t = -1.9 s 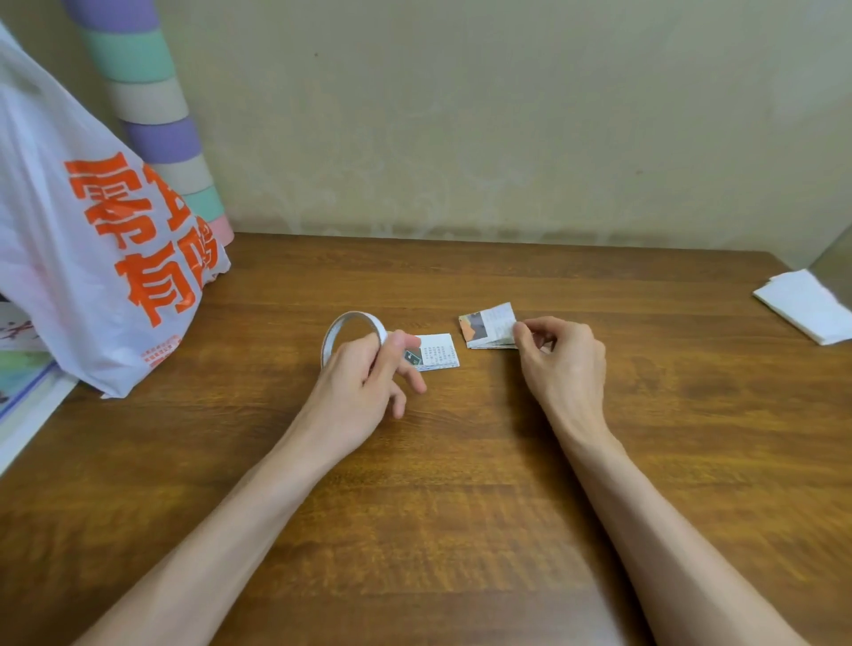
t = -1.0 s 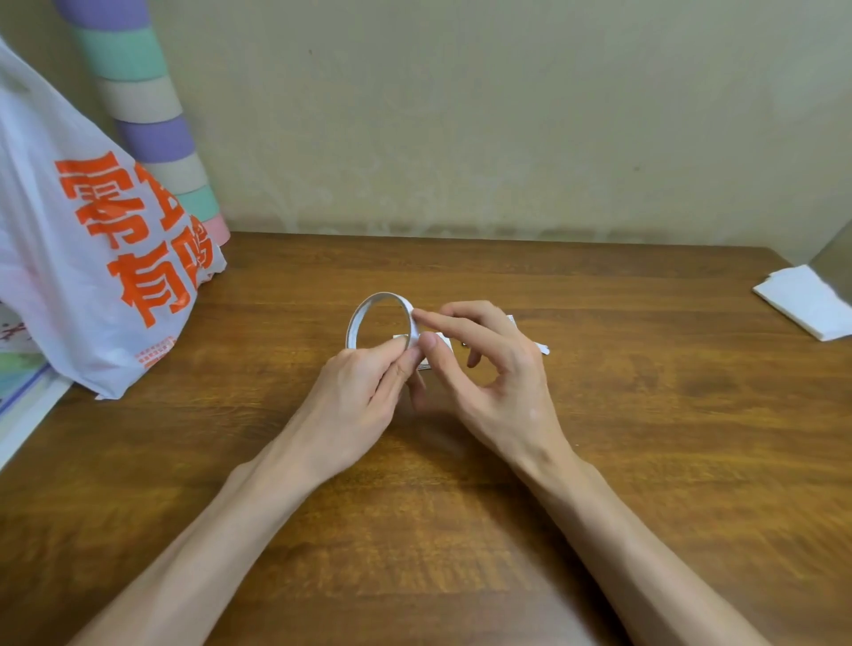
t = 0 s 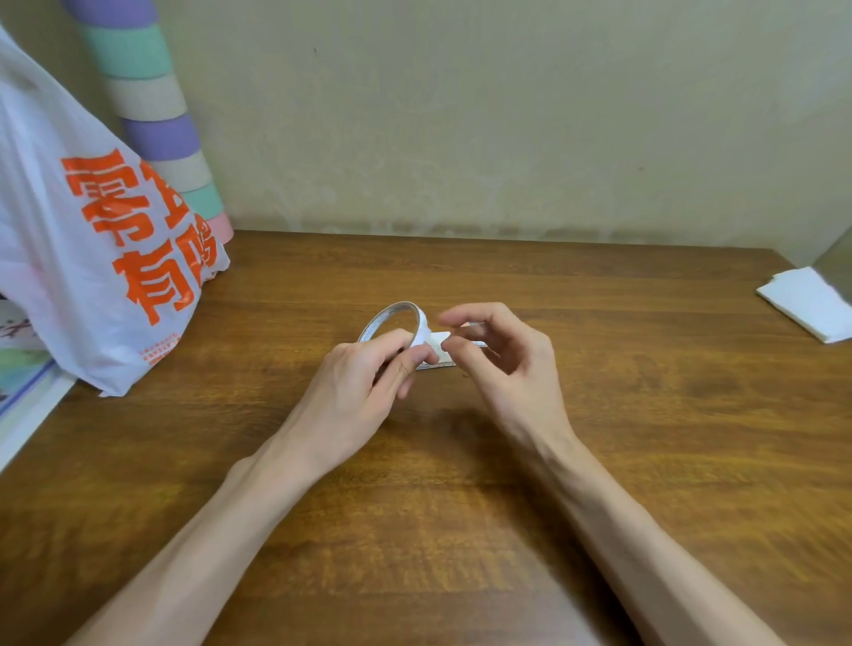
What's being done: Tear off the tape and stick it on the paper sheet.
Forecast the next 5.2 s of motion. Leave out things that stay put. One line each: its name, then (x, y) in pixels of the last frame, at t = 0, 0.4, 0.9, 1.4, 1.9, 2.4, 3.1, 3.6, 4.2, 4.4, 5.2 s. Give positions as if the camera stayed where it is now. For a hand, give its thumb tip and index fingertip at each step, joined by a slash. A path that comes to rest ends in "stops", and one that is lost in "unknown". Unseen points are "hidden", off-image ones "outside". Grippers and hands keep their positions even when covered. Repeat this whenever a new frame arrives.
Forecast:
white tape roll: (393, 334) (392, 337) (395, 343) (402, 351) (409, 360) (416, 381) (399, 361) (345, 334) stops
small white piece of tape backing: hidden hidden hidden hidden (438, 309) (441, 317) (451, 316) (422, 318) hidden hidden hidden
left hand: (423, 346)/(426, 373) (422, 343)/(417, 382) (416, 349)/(409, 384) (419, 333)/(433, 383) (416, 324)/(417, 378) (413, 327)/(458, 373) (444, 368)/(480, 346) (417, 327)/(411, 333) (404, 325)/(408, 328) (405, 323)/(407, 327) (408, 331)/(406, 336)
right hand: (453, 343)/(445, 327) (439, 347)/(437, 341) (432, 353)/(432, 342) (437, 334)/(436, 357) (442, 336)/(438, 316) (446, 341)/(441, 326) (467, 319)/(453, 328) (472, 313)/(427, 325) (461, 319)/(415, 316) stops

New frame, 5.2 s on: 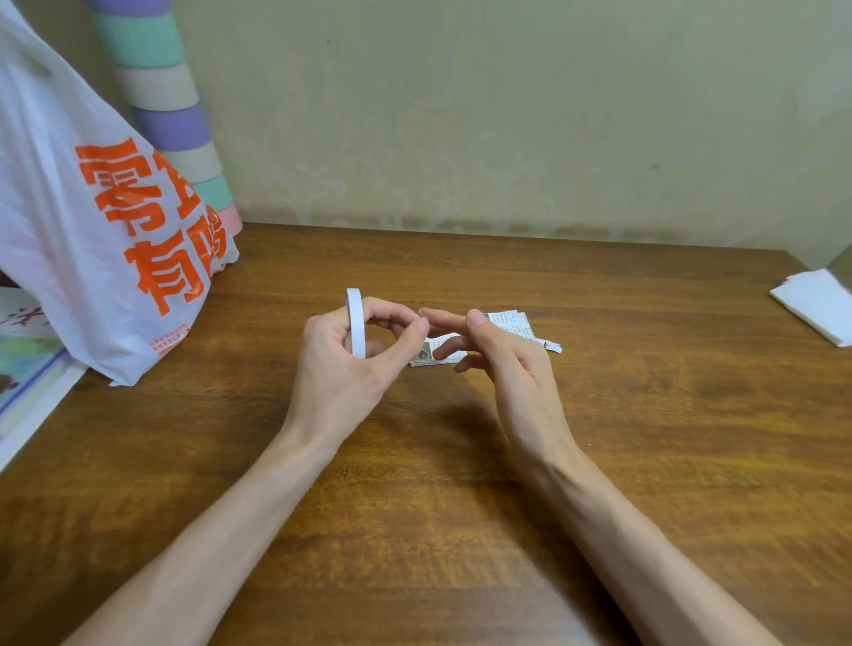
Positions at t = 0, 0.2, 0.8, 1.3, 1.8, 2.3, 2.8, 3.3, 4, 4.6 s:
right hand: (476, 314)/(427, 317) (474, 314)/(427, 314) (471, 318)/(424, 325) (475, 316)/(427, 335) (477, 313)/(427, 315) (476, 314)/(426, 314) (476, 314)/(427, 316) (477, 315)/(427, 313) (472, 322)/(426, 344) (485, 310)/(433, 319)

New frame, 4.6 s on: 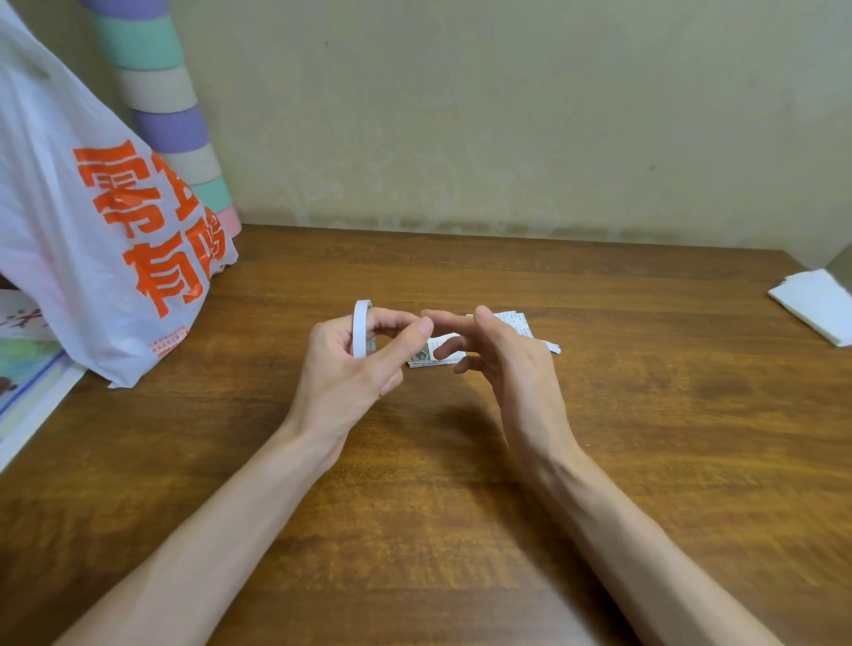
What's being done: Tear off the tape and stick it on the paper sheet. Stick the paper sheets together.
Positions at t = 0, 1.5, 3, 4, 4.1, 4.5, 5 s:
white tape roll: (362, 334) (370, 341) (350, 336) (348, 336) stops
small white piece of tape backing: hidden (434, 342) (544, 360) stops
left hand: (420, 325)/(421, 333) (426, 341)/(427, 351) (394, 324)/(407, 321) (389, 323)/(404, 317) (389, 323)/(404, 317) (390, 325)/(405, 319) (386, 323)/(399, 316)
right hand: (483, 311)/(431, 320) (442, 346)/(448, 312) (577, 358)/(541, 314) (445, 353)/(438, 330) (452, 347)/(441, 329) (458, 351)/(444, 321) (443, 352)/(436, 319)

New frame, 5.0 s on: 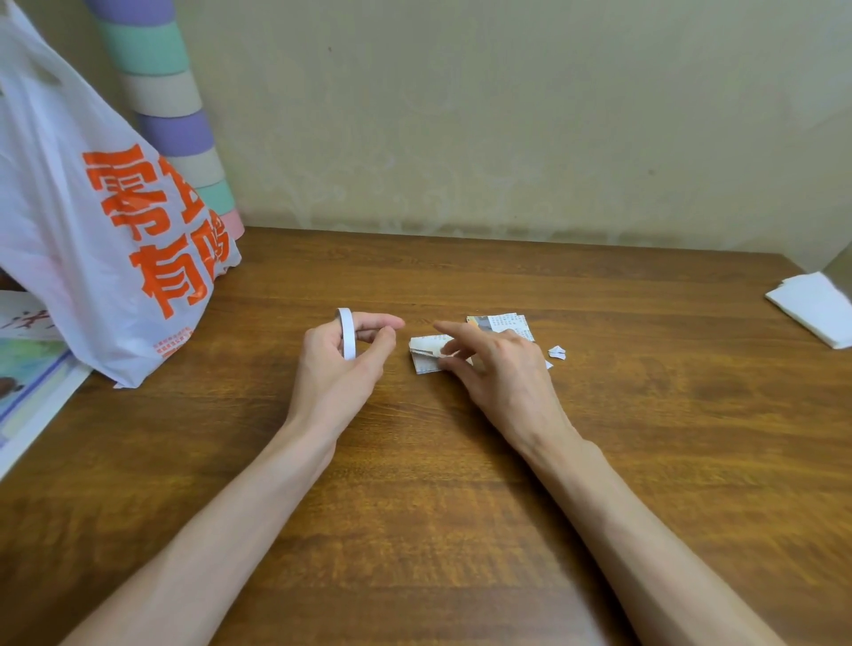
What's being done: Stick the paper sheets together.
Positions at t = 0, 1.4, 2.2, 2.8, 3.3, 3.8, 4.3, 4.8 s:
white tape roll: (346, 337) (340, 341) (341, 342) (344, 343) (328, 340) (356, 339) stops
newspaper clipping with dark picture: (438, 346) (430, 339) (427, 335) (433, 340) (456, 329) (440, 348) (447, 356) (446, 355)
left hand: (389, 325)/(401, 317) (398, 312)/(410, 338) (400, 333)/(410, 338) (407, 338)/(415, 345) (391, 328)/(384, 315) (418, 342)/(416, 351) (426, 348)/(419, 349) (425, 343)/(421, 349)
right hand: (444, 353)/(437, 321) (449, 337)/(444, 324) (461, 335)/(466, 311) (454, 340)/(466, 303) (482, 329)/(491, 299) (454, 342)/(472, 293) (464, 323)/(457, 315) (453, 337)/(453, 322)

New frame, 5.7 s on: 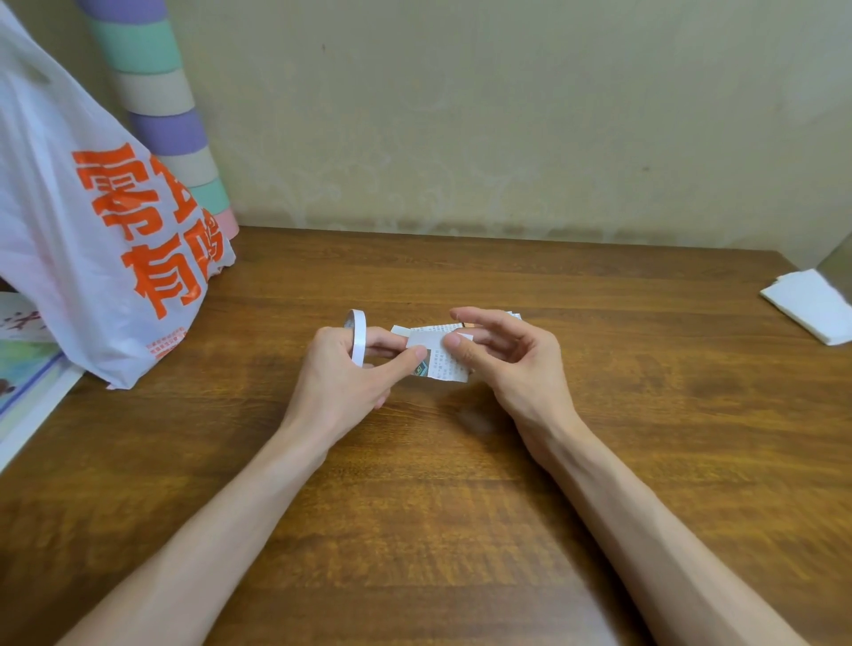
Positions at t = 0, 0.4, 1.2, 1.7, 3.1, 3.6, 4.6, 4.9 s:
white tape roll: (355, 341) (363, 347) (373, 344) (367, 340) (354, 337) (339, 330) (369, 335) (366, 334)
newspaper clipping with dark picture: (438, 356) (443, 381) (445, 400) stops
left hand: (420, 344)/(415, 351) (429, 365)/(418, 369) (429, 350)/(432, 332) (431, 348)/(433, 337) (418, 332)/(413, 332) (408, 329)/(402, 327) (415, 340)/(428, 327) (415, 341)/(426, 330)
right hand: (450, 341)/(455, 317) (443, 364)/(453, 348) (460, 367)/(443, 356) (448, 371)/(429, 352) (448, 369)/(425, 330) (439, 380)/(411, 324) (450, 363)/(426, 345) (449, 359)/(428, 344)

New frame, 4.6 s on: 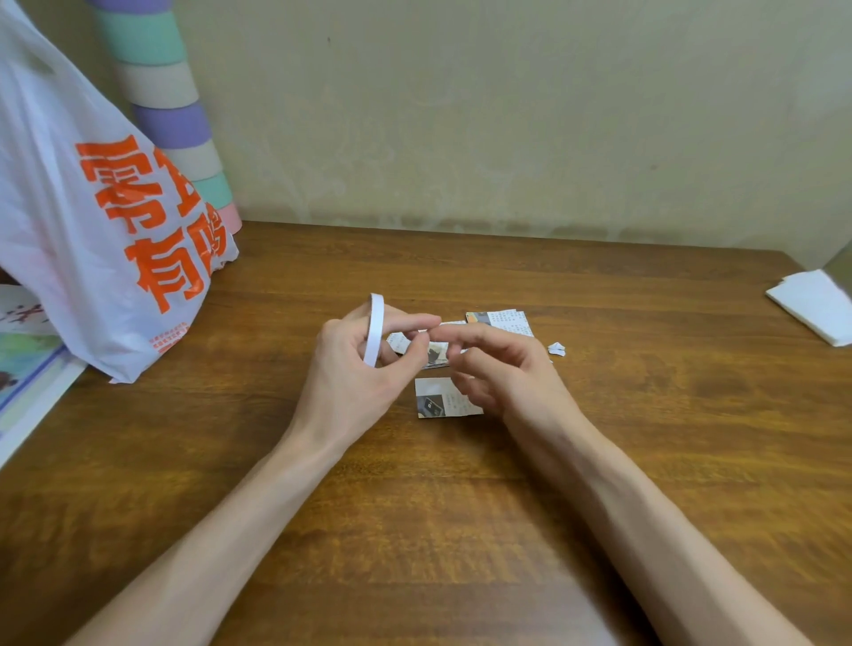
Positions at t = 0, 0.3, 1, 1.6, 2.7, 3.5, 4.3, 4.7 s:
white tape roll: (373, 332) (370, 331) (365, 327) (358, 322) (360, 321) (364, 331) (372, 344) (378, 352)
left hand: (419, 337)/(433, 324) (419, 338)/(431, 327) (425, 339)/(427, 333) (418, 336)/(414, 334) (417, 324)/(419, 319) (416, 324)/(422, 323) (419, 363)/(421, 347) (425, 380)/(431, 356)
right hand: (454, 360)/(431, 342) (454, 357)/(432, 341) (455, 358)/(431, 345) (454, 354)/(428, 338) (452, 347)/(439, 311) (459, 336)/(470, 295) (452, 376)/(455, 329) (451, 382)/(444, 334)

